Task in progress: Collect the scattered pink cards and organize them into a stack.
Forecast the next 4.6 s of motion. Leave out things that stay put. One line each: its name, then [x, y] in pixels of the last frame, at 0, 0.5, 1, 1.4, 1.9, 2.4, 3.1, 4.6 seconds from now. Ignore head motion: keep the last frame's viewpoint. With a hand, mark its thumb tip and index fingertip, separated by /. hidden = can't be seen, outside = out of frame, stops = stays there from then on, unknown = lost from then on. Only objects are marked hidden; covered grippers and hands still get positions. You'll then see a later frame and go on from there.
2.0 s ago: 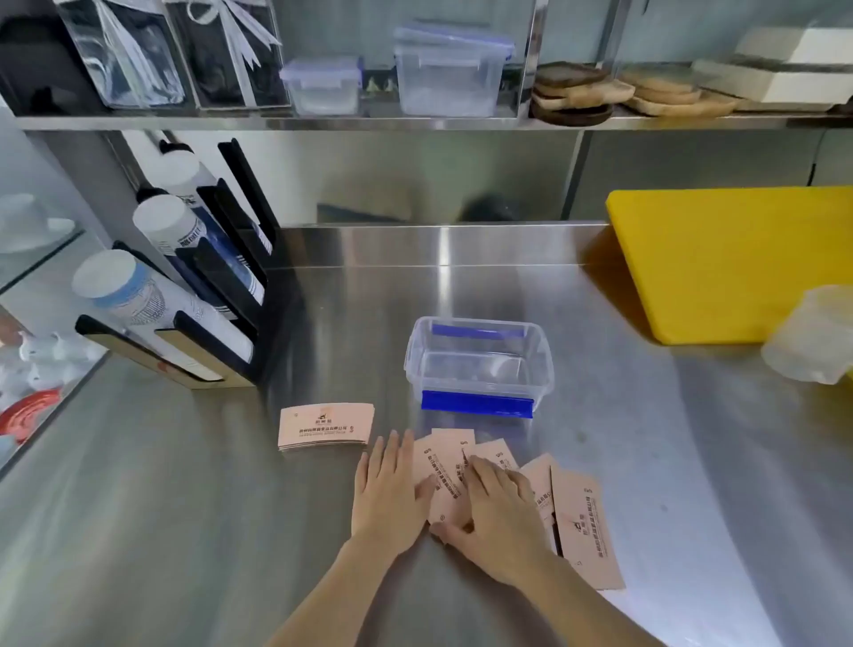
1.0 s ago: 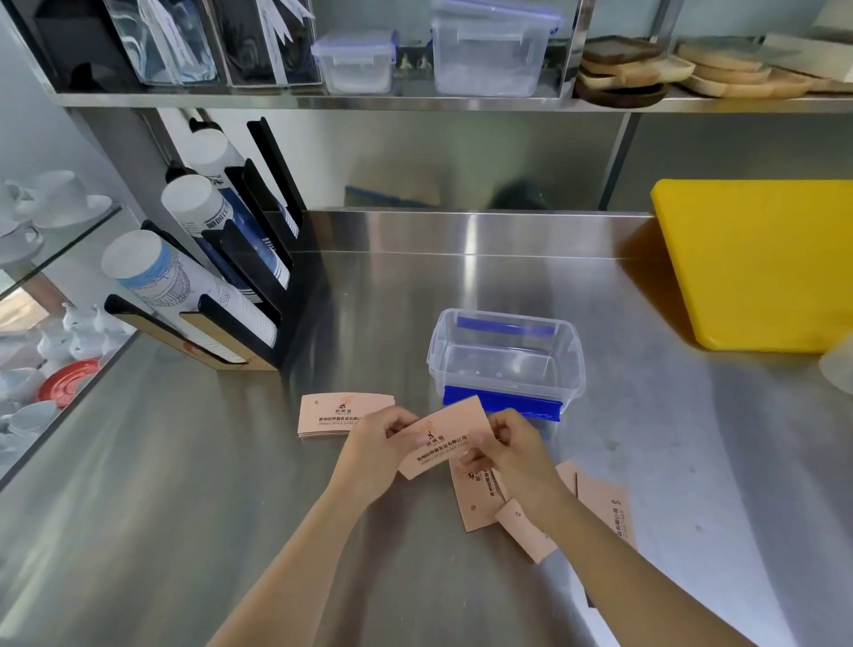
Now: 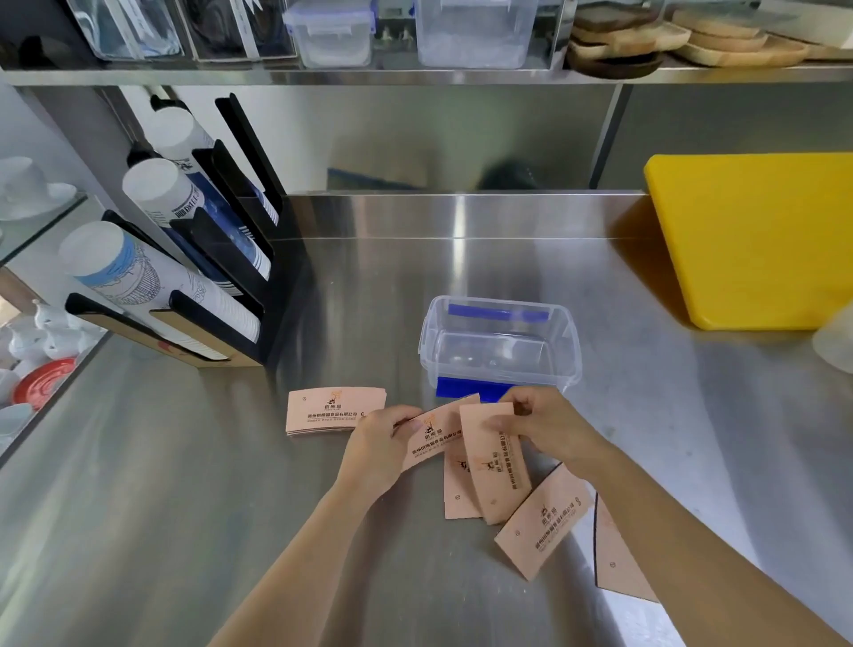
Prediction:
pink printed card: [496, 462] [444, 435] [438, 436] [449, 429] [465, 434] hidden hidden hidden
pink printed card: [545, 520] [545, 520] [545, 520] [533, 538] [538, 544] [491, 469] [488, 462] [400, 420]
left hand: [415, 420]/[429, 418] [427, 432]/[437, 417] [404, 435]/[415, 422] [419, 425]/[429, 418] [438, 429]/[443, 420] [431, 438]/[457, 430] [439, 420]/[446, 414] [370, 423]/[378, 408]
right hand: [485, 416]/[492, 418] [466, 437]/[480, 446] [467, 422]/[460, 413] [529, 489]/[514, 421] [550, 506]/[552, 483] [510, 436]/[514, 423] [487, 439]/[516, 436] [455, 503]/[463, 433]

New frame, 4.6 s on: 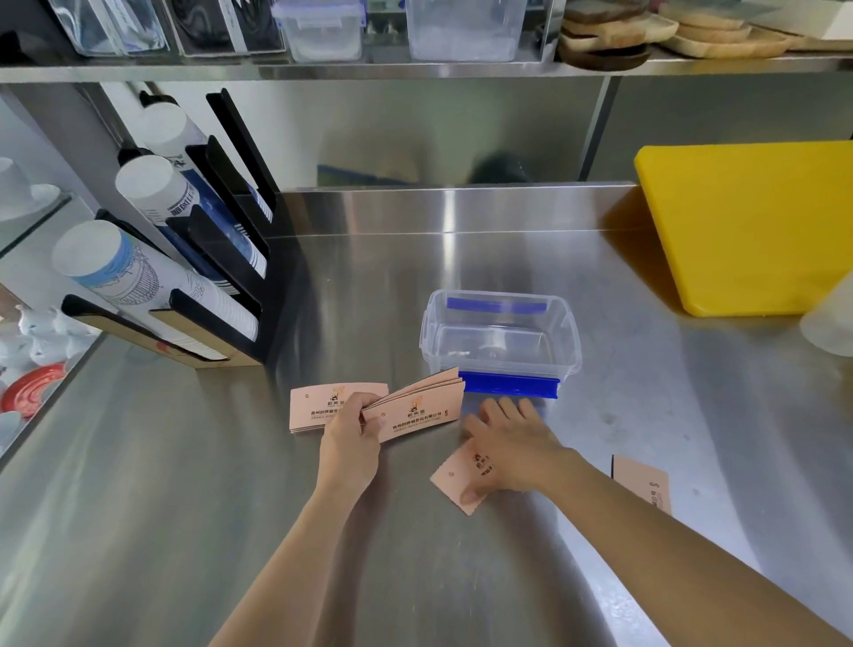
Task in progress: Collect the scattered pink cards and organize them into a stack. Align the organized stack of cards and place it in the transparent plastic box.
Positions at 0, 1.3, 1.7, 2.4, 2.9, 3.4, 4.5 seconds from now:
pink printed card: [469, 472] [459, 432] [497, 438] [526, 428] hidden hidden hidden
pink printed card: [642, 491] [642, 491] [642, 491] [643, 541] [538, 448] [532, 440] [347, 389]
left hand: [375, 418]/[382, 403] [419, 436]/[430, 417] [457, 432]/[463, 419] [480, 421]/[487, 408] [453, 443]/[469, 426] [463, 439]/[460, 419] [321, 397]/[320, 387]
right hand: [462, 494]/[466, 425] [495, 424]/[498, 417] [532, 450]/[534, 404] [612, 505]/[631, 494] [549, 448]/[543, 392] [542, 442]/[544, 426] [409, 396]/[411, 391]

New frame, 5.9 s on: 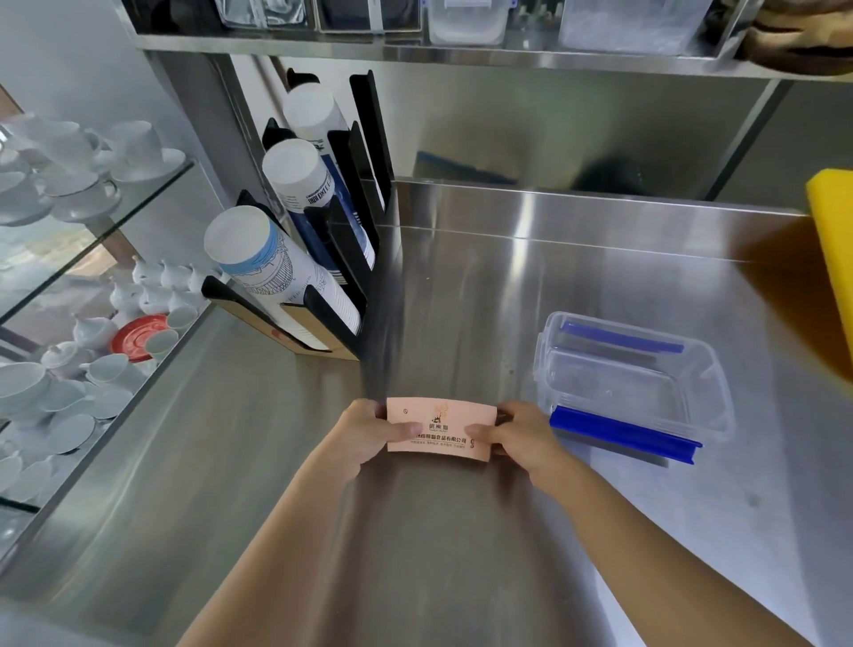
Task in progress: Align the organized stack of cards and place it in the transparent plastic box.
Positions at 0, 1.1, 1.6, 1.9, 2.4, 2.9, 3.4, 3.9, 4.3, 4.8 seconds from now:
stack of pink cards: [440, 428] [447, 430] [449, 434] [446, 433] [447, 439] [497, 404] [659, 345] [643, 362] [634, 367] [635, 371]
left hand: [421, 430]/[411, 421] [430, 420]/[414, 407] [414, 455]/[404, 422] [413, 453]/[407, 418] [400, 457]/[405, 424] [444, 424]/[417, 407] [582, 340]/[560, 350] [577, 352]/[581, 346] [572, 355]/[577, 353] [574, 361]/[575, 355]
right hand: [460, 435]/[475, 423] [479, 406]/[480, 399] [473, 439]/[479, 400] [480, 442]/[493, 394] [490, 441]/[493, 401] [542, 408]/[535, 379] [699, 352]/[705, 352] [680, 391]/[673, 375] [667, 376]/[663, 370] [665, 372]/[664, 369]

